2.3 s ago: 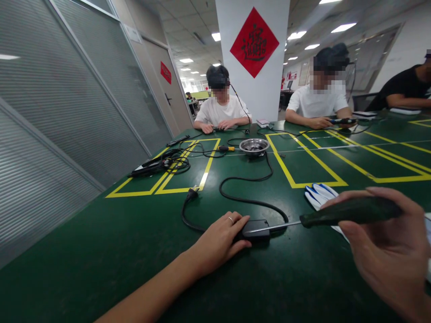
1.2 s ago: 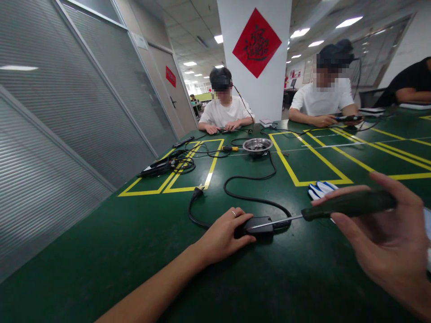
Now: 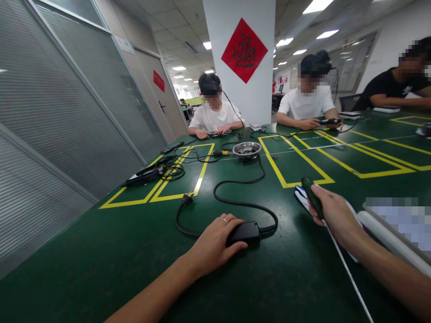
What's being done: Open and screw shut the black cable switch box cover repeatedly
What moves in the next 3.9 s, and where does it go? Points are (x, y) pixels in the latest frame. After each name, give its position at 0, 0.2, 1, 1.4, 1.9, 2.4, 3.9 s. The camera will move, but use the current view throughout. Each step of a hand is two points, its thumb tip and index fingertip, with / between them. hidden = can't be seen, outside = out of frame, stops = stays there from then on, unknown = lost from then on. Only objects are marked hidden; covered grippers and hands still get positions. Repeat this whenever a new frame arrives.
green-handled screwdriver: (322, 216) (313, 225) (297, 217) (297, 217) (300, 221) stops
black switch box cover: (244, 231) (236, 226) (219, 213) (216, 210) (247, 245) (270, 212) (260, 200)
black switch box base: (246, 240) (238, 235) (220, 220) stops
black power cable with circuit board: (240, 204) (236, 201) (225, 192) (225, 192) (225, 192) (225, 192) (220, 192)
left hand: (246, 246)/(247, 225) (237, 237)/(240, 218) (221, 220)/(222, 210) (223, 216)/(223, 203) (260, 271)/(256, 235) (223, 222)/(220, 212) (217, 207)/(213, 205)
right hand: (312, 186)/(308, 199) (298, 199)/(294, 197) (289, 211)/(289, 203) (289, 210)/(290, 201) (260, 255)/(251, 229) (288, 204)/(276, 198) (264, 205)/(260, 193)

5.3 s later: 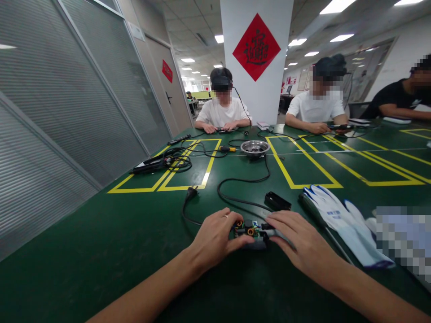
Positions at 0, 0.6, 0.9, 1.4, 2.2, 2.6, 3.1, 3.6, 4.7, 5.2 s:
green-handled screwdriver: (319, 220) (319, 220) (319, 220) (319, 220) (319, 220) (319, 220) (319, 220) (319, 220) (351, 187) (340, 196)
black switch box cover: (277, 202) (277, 202) (277, 202) (278, 203) (281, 198) (276, 197) (243, 219) (251, 232) (252, 229) (254, 229)
left hand: (253, 239)/(242, 223) (252, 255)/(257, 237) (260, 257)/(269, 227) (252, 245)/(261, 222) (255, 247)/(262, 221) (251, 229)/(252, 209) (247, 232)/(254, 204) (260, 247)/(263, 223) (251, 243)/(264, 232) (252, 244)/(266, 231)
right hand: (277, 238)/(267, 223) (283, 243)/(268, 234) (280, 248)/(268, 238) (284, 213)/(276, 204) (288, 207)/(281, 197) (287, 215)/(278, 200) (287, 220)/(275, 212) (292, 211)/(282, 206) (345, 180)/(348, 180) (329, 190)/(340, 187)

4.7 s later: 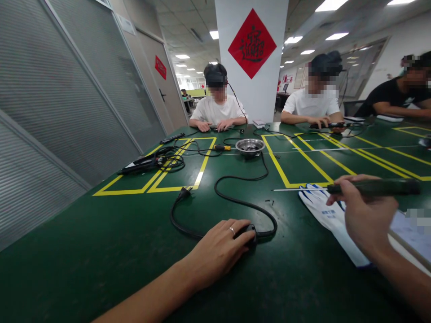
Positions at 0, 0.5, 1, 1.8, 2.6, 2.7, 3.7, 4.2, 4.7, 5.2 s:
green-handled screwdriver: (347, 188) (336, 198) (348, 198) (339, 203) (336, 204) (337, 204) (342, 202) (343, 196) (343, 209) (311, 226)
small black screw: (267, 200) (268, 201) (259, 212) (255, 225) (254, 226) hidden hidden hidden hidden hidden
small black screw: (272, 203) (272, 203) (272, 203) (272, 203) (272, 203) (272, 203) (272, 203) (275, 201) (253, 215) (231, 234)
left hand: (244, 247)/(258, 235) (245, 248)/(259, 234) (245, 249)/(258, 235) (245, 248)/(259, 236) (246, 249)/(256, 233) (246, 249)/(256, 233) (245, 248)/(261, 228) (245, 245)/(251, 218) (224, 212)/(234, 207) (225, 214)/(235, 213)
right hand: (340, 180)/(344, 180) (325, 190)/(335, 188) (343, 188)/(350, 190) (336, 195)/(339, 195) (332, 194)/(335, 193) (331, 196)/(333, 195) (336, 193)/(340, 193) (334, 187)/(340, 188) (346, 199)/(351, 196) (318, 221)/(320, 211)

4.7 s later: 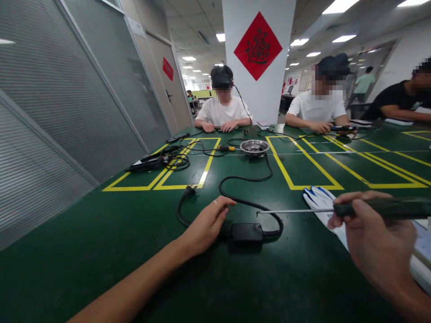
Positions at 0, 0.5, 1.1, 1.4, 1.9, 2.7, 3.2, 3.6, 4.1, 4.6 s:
green-handled screwdriver: (350, 209) (320, 224) (318, 224) (322, 220) (341, 207) (348, 212) (346, 211) (345, 211) (330, 210) (313, 218)
small black screw: (257, 214) (236, 233) (236, 240) hidden hidden hidden hidden hidden hidden hidden
left hand: (229, 210)/(238, 206) (229, 213)/(239, 212) (237, 237)/(237, 240) (237, 237)/(237, 240) (239, 235)/(238, 240) (247, 248)/(261, 231) (247, 246)/(262, 230) (250, 246)/(261, 228) (242, 248)/(251, 224) (242, 249)/(249, 224)
right hand: (352, 201)/(357, 198) (323, 222)/(325, 212) (318, 222)/(320, 213) (323, 216)/(325, 209) (344, 199)/(347, 197) (341, 202)/(351, 198) (347, 208)/(401, 175) (358, 209)/(413, 177) (350, 211)/(377, 183) (329, 227)/(358, 193)

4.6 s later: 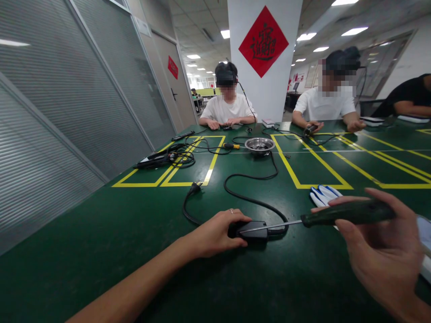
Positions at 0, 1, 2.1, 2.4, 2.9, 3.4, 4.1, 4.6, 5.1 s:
green-handled screwdriver: (323, 217) (330, 213) (300, 221) (301, 220) (313, 235) stops
black switch box cover: (252, 229) (252, 230) (227, 211) (225, 206) (260, 237) (287, 220) (296, 211) (279, 185) (271, 198)
black switch box base: (253, 239) (254, 240) (229, 218) stops
black power cable with circuit board: (251, 199) (251, 199) (238, 188) (238, 189) (238, 189) (238, 188) (237, 189) (235, 186) (235, 183)
left hand: (248, 246)/(256, 222) (249, 246)/(256, 223) (232, 223)/(232, 207) (232, 212)/(234, 203) (265, 250)/(264, 229) (235, 215)/(229, 205) (234, 212)/(229, 205) (233, 207)/(227, 202) (228, 200)/(224, 197)
right hand: (341, 226)/(374, 192) (352, 192)/(344, 186) (295, 215)/(294, 207) (295, 215)/(294, 208) (270, 253)/(263, 227) (300, 209)/(287, 204) (300, 196)/(284, 200) (275, 191)/(275, 183) (274, 197)/(268, 189)

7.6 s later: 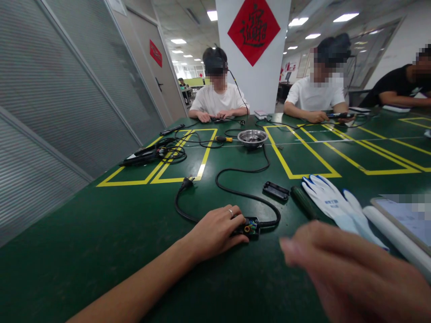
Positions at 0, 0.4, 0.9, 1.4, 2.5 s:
black switch box cover: (276, 191) (276, 193) (277, 191) (277, 186) (242, 222)
left hand: (247, 239)/(246, 225) (242, 237)/(248, 218) (244, 240)/(248, 217) (240, 215)/(243, 208) (245, 238)/(252, 213)
right hand: (309, 258)/(286, 236) (281, 201)/(275, 195) (282, 199)/(279, 196) (287, 199)/(282, 193) (290, 203)/(284, 200)

